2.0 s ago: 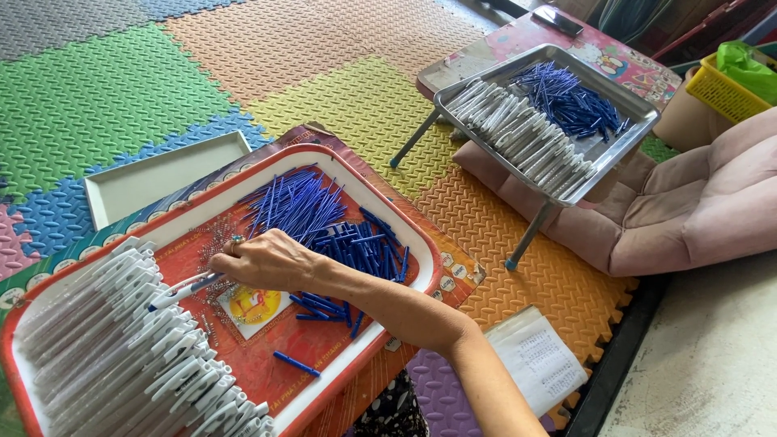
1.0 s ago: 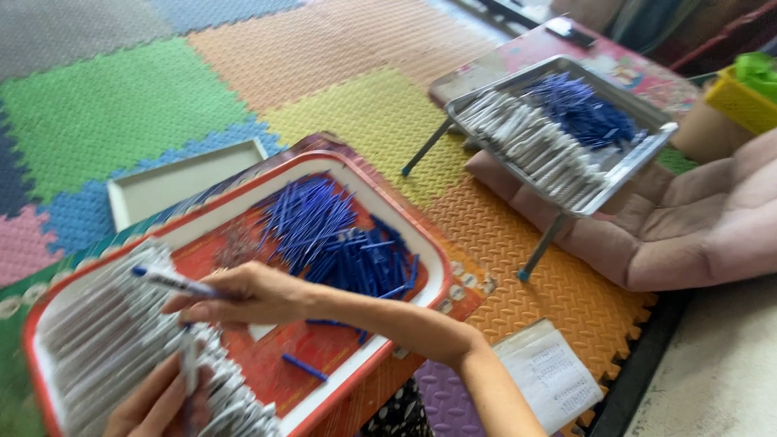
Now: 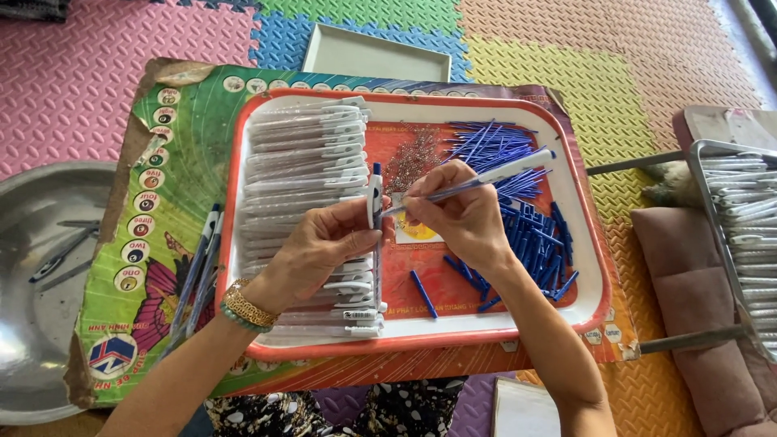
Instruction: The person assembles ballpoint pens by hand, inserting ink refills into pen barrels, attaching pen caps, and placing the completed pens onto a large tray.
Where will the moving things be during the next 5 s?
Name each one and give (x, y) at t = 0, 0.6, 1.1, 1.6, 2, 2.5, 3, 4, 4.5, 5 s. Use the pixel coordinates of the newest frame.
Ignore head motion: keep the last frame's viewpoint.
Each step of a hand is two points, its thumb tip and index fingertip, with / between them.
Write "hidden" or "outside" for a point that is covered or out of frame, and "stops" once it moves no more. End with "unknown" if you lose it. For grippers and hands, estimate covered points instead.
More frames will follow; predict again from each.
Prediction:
white and blue ballpoint pen: (467, 185) (471, 188) (448, 191) (414, 261) (411, 174) (444, 149) (528, 204) (478, 146) (496, 150) (534, 144)
clear pen with white clip: (376, 231) (375, 233) (354, 245) (344, 247) (343, 270) (363, 312) (357, 294) (412, 165) (335, 174) (325, 210)
blue pen plunger: (376, 169) (376, 167) (347, 172) (348, 176) (380, 204) (410, 213) hidden hidden hidden hidden
left hand: (380, 235)/(389, 203) (385, 238)/(391, 202) (356, 242)/(361, 211) (347, 247)/(355, 214) (344, 268)/(365, 231) (371, 317)/(397, 240) (378, 279)/(404, 227) (361, 154)/(385, 161) (315, 179)/(317, 182) (305, 223)/(315, 214)
right hand: (410, 206)/(422, 193) (409, 204)/(422, 195) (387, 211)/(404, 207) (367, 243)/(368, 218) (401, 225)/(390, 232) (427, 180)/(409, 179) (522, 216)/(533, 231) (452, 173)/(445, 184) (480, 161)/(476, 165) (517, 152)/(514, 152)

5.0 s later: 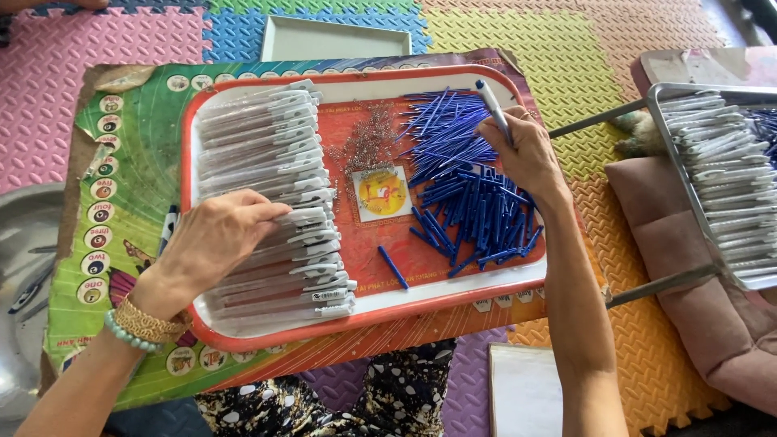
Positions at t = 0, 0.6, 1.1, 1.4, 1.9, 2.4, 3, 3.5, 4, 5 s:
white and blue ballpoint pen: (498, 118) (511, 119) (508, 119) (514, 103) (398, 108) (395, 123) (404, 116) (413, 156) (410, 159) (383, 124)
clear pen with white clip: hidden hidden hidden (171, 245) (170, 244) (154, 215) (342, 216) (329, 206) (327, 206) (329, 253)
blue pen plunger: hidden hidden hidden hidden hidden hidden (339, 144) (322, 139) (320, 141) (416, 132)
left hand: (272, 229)/(282, 219) (293, 298)/(300, 273) (296, 317)/(289, 274) (173, 269)/(153, 241) (175, 274)/(164, 263) (143, 248)/(135, 216) (343, 209)/(357, 175) (331, 206)/(341, 172) (333, 207)/(340, 169) (338, 243)/(357, 205)
right hand: (481, 128)/(479, 128) (498, 124)/(493, 116) (498, 121)/(491, 112) (493, 104)/(483, 101) (389, 117)/(379, 103) (377, 136)/(367, 130) (367, 143)/(345, 130) (345, 176)/(354, 164) (346, 177)/(359, 169) (349, 166)/(343, 178)

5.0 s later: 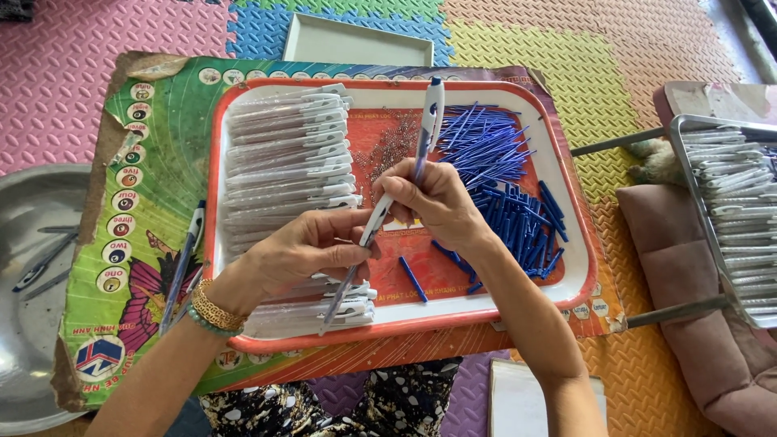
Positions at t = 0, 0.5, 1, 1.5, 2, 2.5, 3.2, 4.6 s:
white and blue ballpoint pen: (425, 140) (544, 110) (572, 155) (510, 115) (514, 95) (520, 104) (504, 109) (479, 123)
clear pen with white clip: (354, 265) (348, 287) (347, 293) (346, 278) (379, 185) (335, 216) (257, 279) (287, 280)
blue pen plunger: (452, 148) (498, 147) hidden hidden hidden hidden hidden hidden
thin blue ink refill: hidden (419, 204) (437, 213) (439, 188) hidden hidden hidden hidden
left hand: (366, 256)/(387, 217) (364, 277)/(394, 216) (363, 279)/(399, 227) (372, 263)/(400, 217) (381, 193)/(388, 181) (333, 226)/(345, 202) (243, 277)/(216, 245) (192, 256)/(174, 245)
right hand: (387, 179)/(379, 191) (517, 122)/(502, 141) (546, 173)/(537, 188) (488, 141)/(472, 152) (496, 113)/(495, 125) (502, 122)/(522, 110) (491, 117)/(501, 119) (474, 134)/(485, 127)

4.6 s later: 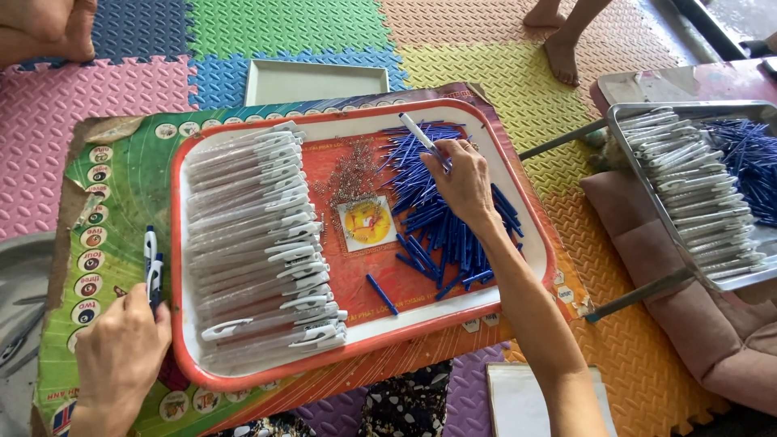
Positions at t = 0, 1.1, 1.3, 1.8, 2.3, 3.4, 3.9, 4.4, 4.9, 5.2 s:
white and blue ballpoint pen: (427, 143) (408, 137) (400, 154) (392, 169) (368, 260) (401, 113) (461, 159) (392, 143) (422, 139) (431, 131)
clear pen with white clip: (154, 291) (309, 209) (312, 217) (320, 226) (315, 223) (330, 286) (337, 221) (363, 188) (298, 183) (254, 191)
blue pen plunger: hidden (294, 136) (304, 148) (310, 160) (307, 160) (368, 173) hidden hidden hidden hidden
left hand: (164, 311)/(144, 302) (302, 201)/(312, 180) (308, 213)/(320, 190) (318, 224)/(325, 192) (320, 219)/(322, 195) (338, 272)/(353, 205) (336, 234)/(350, 212) (335, 177)/(341, 180) (258, 184)/(269, 184) (250, 197)/(264, 185)
right hand: (423, 154)/(434, 146) (401, 127)/(367, 143) (338, 186)/(345, 173) (328, 197)/(337, 188) (317, 226)/(315, 225) (384, 141)/(374, 152) (451, 177)/(451, 166) (369, 168)/(357, 177) (406, 165)/(401, 162) (405, 155)/(398, 152)

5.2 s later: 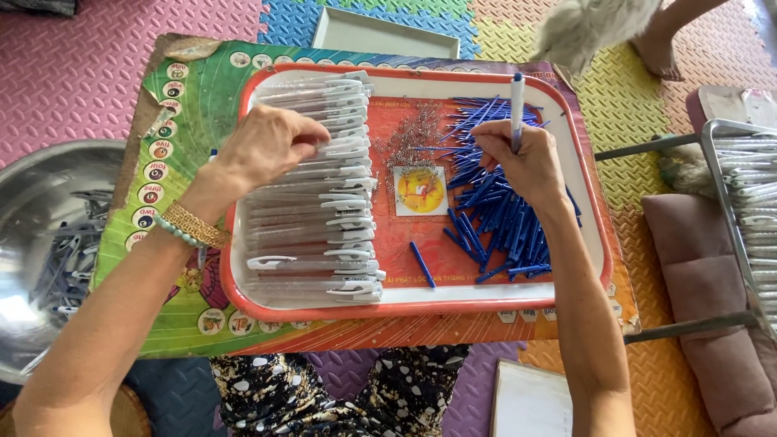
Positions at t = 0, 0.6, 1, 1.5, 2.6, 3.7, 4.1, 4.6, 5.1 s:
white and blue ballpoint pen: (516, 115) (517, 122) (544, 120) (548, 128) (486, 164) (543, 169) (479, 107) (612, 87) (568, 134)
clear pen with white clip: (204, 216) (204, 216) (204, 216) (204, 216) (380, 197) (386, 208) (389, 227) (382, 259) (376, 257)
blue pen plunger: hidden hidden hidden hidden (397, 125) (420, 140) (433, 162) (535, 127) hidden
left hand: (314, 151)/(329, 142) (413, 160)/(416, 148) (411, 164)/(412, 153) (159, 196)/(154, 169) (390, 195)/(402, 164) (399, 209)/(410, 183) (403, 228)/(420, 196) (393, 258)/(424, 200) (390, 251)/(419, 193)
right hand: (480, 137)/(473, 132) (472, 146)/(465, 140) (518, 137)/(514, 130) (524, 127)/(516, 126) (406, 165)/(419, 159) (454, 141)/(439, 160) (439, 141)/(426, 160) (575, 102)/(554, 110) (537, 165)/(525, 156)

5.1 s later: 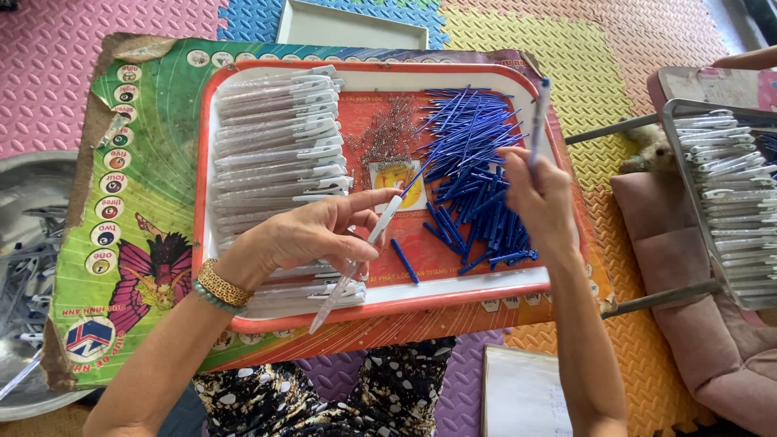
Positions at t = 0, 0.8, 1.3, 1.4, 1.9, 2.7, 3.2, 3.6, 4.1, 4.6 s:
white and blue ballpoint pen: (538, 127) (526, 73) (522, 72) (531, 70) (524, 84) (524, 108) (528, 103) (518, 104) (503, 113) (512, 115)
clear pen with white clip: (356, 263) (342, 226) (398, 177) (394, 170) (316, 140) hidden hidden hidden hidden hidden
red and white tray: (388, 194) (388, 194) (388, 194) (388, 194) (388, 194) (388, 194) (376, 207) (349, 214) stops
thin blue ink refill: (416, 177) (466, 146) hidden hidden hidden hidden hidden hidden hidden hidden
left hand: (369, 256)/(395, 194) (366, 212)/(385, 180) (413, 173)/(419, 151) (407, 166)/(413, 150) (325, 142)/(346, 115) (298, 180)/(290, 145) (218, 132)/(204, 118) (157, 116)/(172, 114) (148, 127)/(161, 122) (142, 135)/(155, 125)
right hand: (510, 159)/(498, 151) (497, 93)/(484, 114) (492, 99)/(476, 118) (504, 97)/(490, 115) (511, 101)/(508, 102) (524, 123)/(532, 123) (523, 124)/(529, 129) (507, 123)/(507, 138) (503, 133)/(509, 134) (513, 139)/(516, 133)

